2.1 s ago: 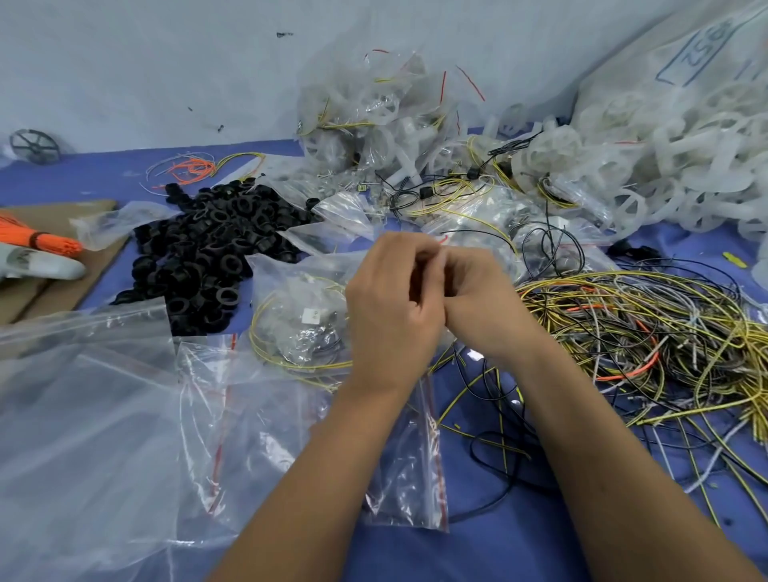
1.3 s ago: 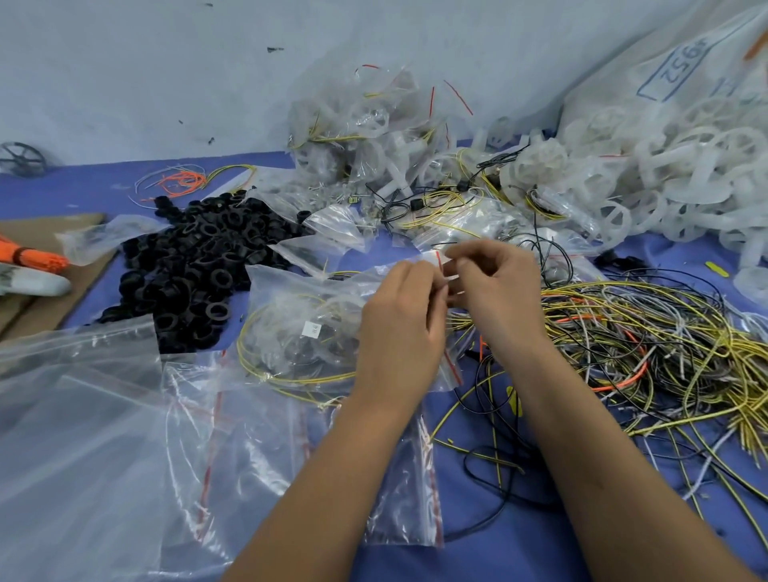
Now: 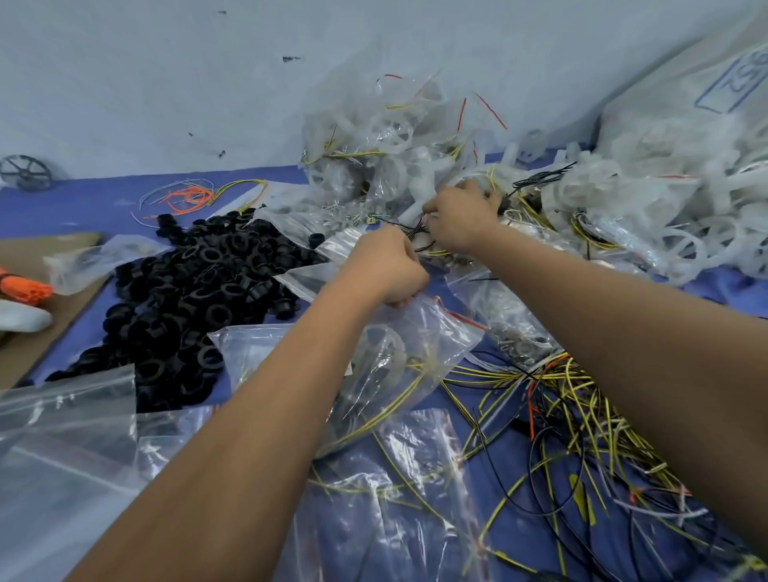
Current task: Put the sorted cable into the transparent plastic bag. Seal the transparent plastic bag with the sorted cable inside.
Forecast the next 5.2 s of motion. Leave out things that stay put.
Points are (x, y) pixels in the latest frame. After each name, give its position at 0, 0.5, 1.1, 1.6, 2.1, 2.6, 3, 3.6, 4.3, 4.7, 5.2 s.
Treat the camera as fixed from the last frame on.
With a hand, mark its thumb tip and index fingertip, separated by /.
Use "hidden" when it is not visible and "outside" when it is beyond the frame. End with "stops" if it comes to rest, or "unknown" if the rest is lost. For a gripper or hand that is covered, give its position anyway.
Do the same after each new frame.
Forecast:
clear zip bag with yellow cable and parts: (378, 366) (387, 377) (374, 380) (376, 375) (385, 387) (378, 373) (370, 368) (364, 385) (417, 415) (395, 381) (414, 432)
white plastic wheel: (478, 192) (504, 212) (435, 312) (419, 335) (428, 368) (415, 359) (412, 343) (393, 369) (437, 345) (398, 322) (414, 397)
left hand: (408, 280)/(414, 287) (424, 294)/(429, 292) (407, 279)/(420, 261) (398, 263)/(419, 260) (469, 280)/(478, 277) (450, 258)/(456, 254) (413, 248)/(410, 262) (385, 247)/(399, 304) (459, 326)/(435, 288) (380, 280)/(374, 288) (394, 360)/(368, 324)
right hand: (434, 219)/(428, 224) (531, 212)/(517, 198) (458, 332)/(463, 300) (453, 334)/(463, 321) (452, 327)/(476, 364) (437, 341)/(417, 325) (431, 342)/(446, 374) (440, 343)/(410, 329) (503, 272)/(489, 279) (488, 286)/(470, 292) (523, 262)/(502, 286)

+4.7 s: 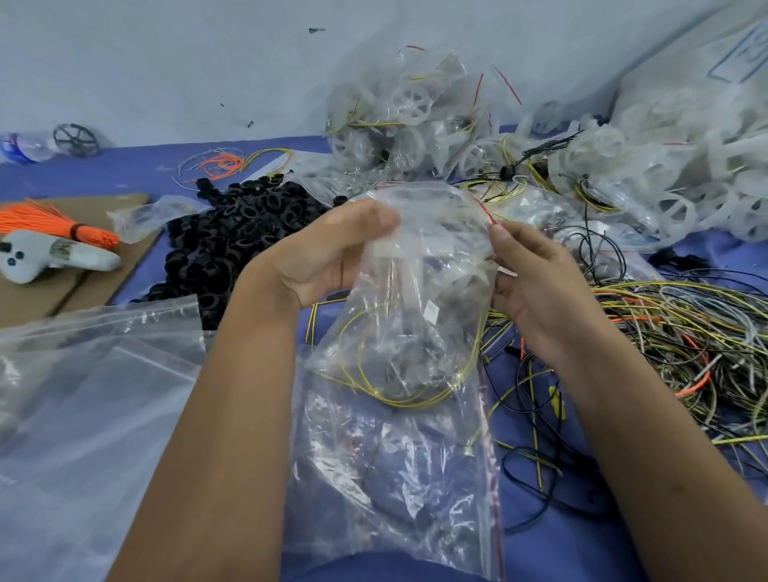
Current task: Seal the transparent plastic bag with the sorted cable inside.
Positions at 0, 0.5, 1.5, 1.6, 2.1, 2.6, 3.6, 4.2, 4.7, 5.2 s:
clear zip bag with yellow cable and parts: (410, 306) (425, 341) (454, 385) (451, 378) (439, 376) (438, 387) stops
white plastic wheel: (414, 258) (426, 314) (421, 357) (417, 351) stops
left hand: (401, 219)/(395, 228) (412, 277)/(390, 257) (377, 246)/(376, 253) (377, 246)/(367, 255) (390, 238)/(383, 241) (414, 292)/(400, 271) (467, 262)/(452, 270) (453, 262)/(449, 267) (447, 264)/(441, 268) (444, 265)/(438, 270)
right hand: (491, 230)/(476, 235) (520, 208)/(501, 225) (454, 278)/(446, 290) (458, 253)/(444, 278) (479, 243)/(466, 268) (474, 264)/(480, 249) (468, 254)/(464, 264) (465, 253)/(460, 267) (463, 256)/(459, 266) (461, 259)/(458, 265)

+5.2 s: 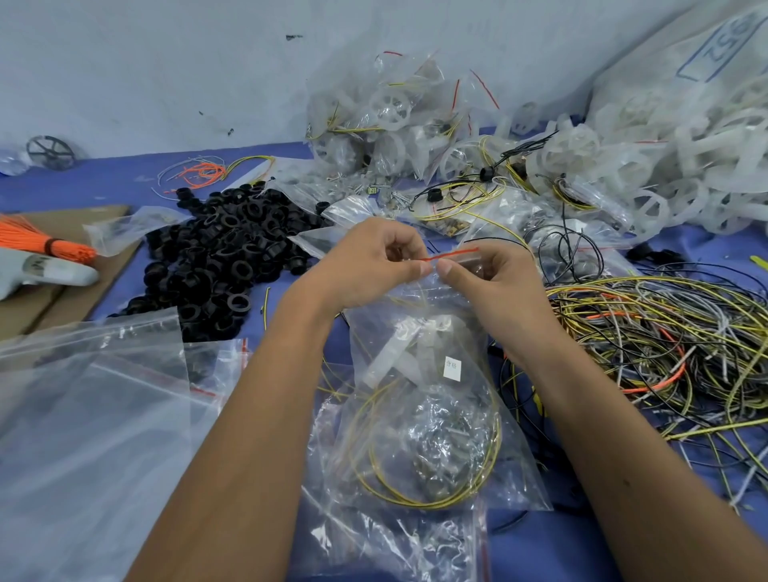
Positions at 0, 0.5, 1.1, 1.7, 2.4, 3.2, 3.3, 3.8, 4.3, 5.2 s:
clear zip bag with yellow cable and parts: (428, 394) (427, 397) (427, 393) (430, 394) (430, 396) (430, 393) (429, 393) (430, 392) (432, 393) (394, 342)
white plastic wheel: (397, 352) (397, 351) (397, 350) (397, 351) (397, 352) (398, 350) (397, 350) (398, 349) (398, 350) (370, 313)
left hand: (424, 269)/(419, 273) (424, 276)/(415, 277) (410, 276)/(403, 279) (405, 272)/(398, 271) (410, 276)/(404, 275) (382, 270)/(374, 273) (380, 269)/(373, 271) (375, 267)/(370, 267) (366, 267)/(361, 269) (370, 219)/(368, 244)
right hand: (441, 262)/(438, 268) (434, 275)/(435, 276) (440, 268)/(438, 274) (439, 271)/(440, 272) (433, 276)/(433, 278) (440, 270)/(441, 273) (440, 270)/(440, 272) (444, 268)/(444, 271) (446, 267)/(446, 269) (398, 334)/(399, 307)

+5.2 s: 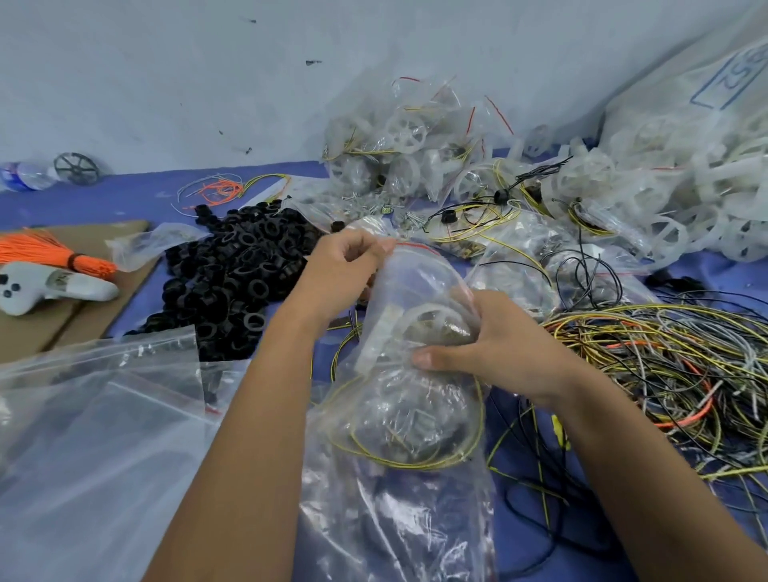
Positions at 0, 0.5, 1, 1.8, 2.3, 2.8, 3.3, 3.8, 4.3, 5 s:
clear zip bag with yellow cable and parts: (410, 366) (410, 162) (396, 123) (414, 163) stops
clear zip bag with red seal: (402, 516) (402, 516) (402, 516) (402, 516) (416, 444) (394, 381) (335, 355) (314, 363) (315, 365) (307, 366)
left hand: (387, 241)/(384, 266) (365, 143)/(343, 140) (384, 198)/(381, 174) (385, 217)/(396, 200) (410, 304)/(414, 321) (358, 265)/(350, 268) (422, 304)/(410, 337) (391, 308)/(388, 309) (405, 305)/(403, 319) (394, 304)/(396, 317)
right hand: (415, 360)/(416, 331) (413, 178)/(422, 166) (404, 179)/(400, 124) (419, 228)/(417, 230) (405, 365)/(421, 360) (438, 332)/(448, 305) (443, 311)/(452, 316) (419, 344)/(441, 349) (425, 340)/(436, 341) (407, 344)/(436, 359)

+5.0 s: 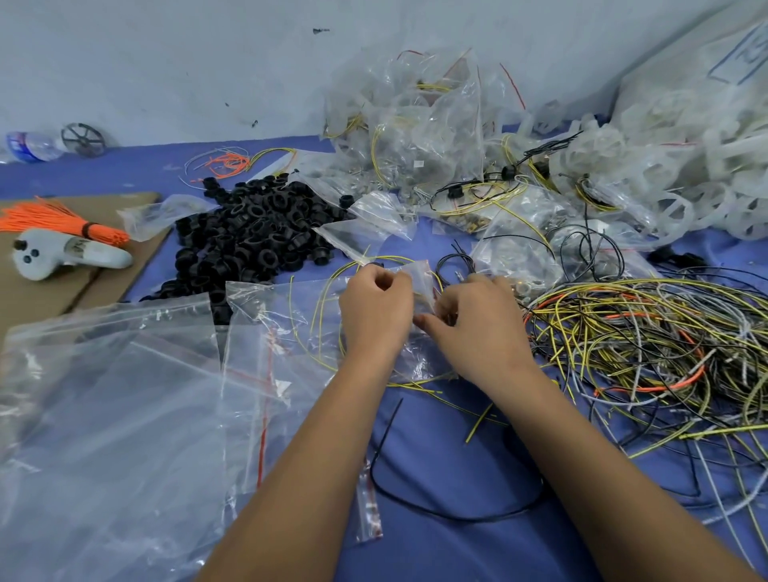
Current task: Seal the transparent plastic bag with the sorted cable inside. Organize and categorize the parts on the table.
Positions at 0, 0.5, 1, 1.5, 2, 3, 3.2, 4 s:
clear zip bag with red seal: (318, 330) (315, 325) (322, 300) (374, 325) (374, 323) (322, 326) (322, 326) (322, 294)
small coiled black cable: (454, 266) (454, 266) (454, 266) (454, 266) (450, 263) (452, 267) (455, 271) (449, 301)
left hand: (401, 275)/(403, 287) (398, 281)/(401, 289) (420, 258)/(418, 256) (329, 267)/(340, 267) (302, 272)/(312, 271) (435, 262)/(404, 267) (445, 298)/(414, 278) (416, 261)/(411, 262)
right hand: (413, 313)/(440, 328) (423, 284)/(415, 295) (427, 314)/(403, 287) (415, 309)/(401, 285) (463, 235)/(460, 244) (465, 279)/(468, 266) (470, 266)/(472, 263) (428, 294)/(427, 294)

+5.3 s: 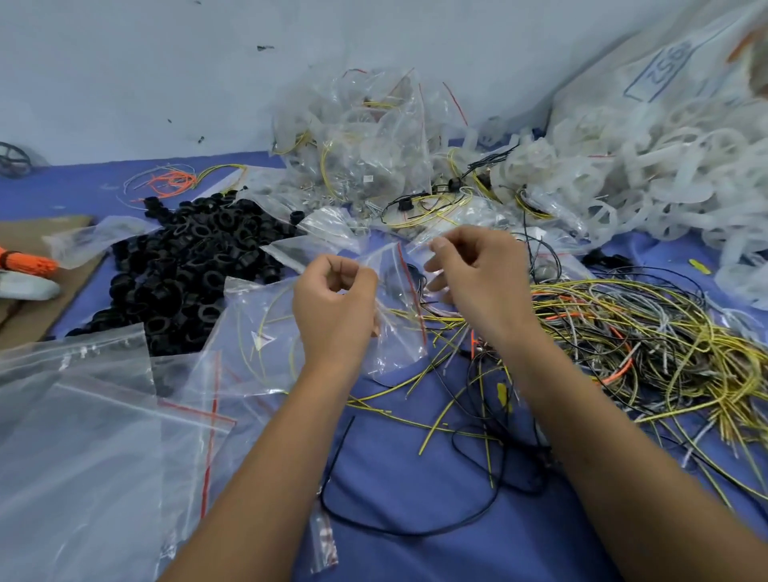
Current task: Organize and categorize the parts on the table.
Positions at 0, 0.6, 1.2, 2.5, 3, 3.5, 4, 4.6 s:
clear zip bag with red seal: (294, 330) (360, 326) (338, 331) (325, 339) (322, 334) (321, 334) (307, 316) (325, 292)
small clear bag of metal hardware: (556, 211) (566, 205) (499, 231) (475, 265) (458, 261) (469, 245) (446, 265) (360, 336)
left hand: (365, 273)/(360, 280) (432, 268)/(430, 272) (448, 270)/(434, 274) (426, 293)/(407, 289) (393, 265)/(395, 291) (400, 272)/(402, 293) (409, 253)/(403, 272) (460, 261)/(450, 279)
right hand: (442, 238)/(431, 257) (574, 204)/(570, 207) (538, 235)/(526, 237) (473, 268)/(477, 269) (460, 274)/(467, 270) (460, 255)/(475, 258) (433, 283)/(427, 285) (415, 312)/(394, 311)

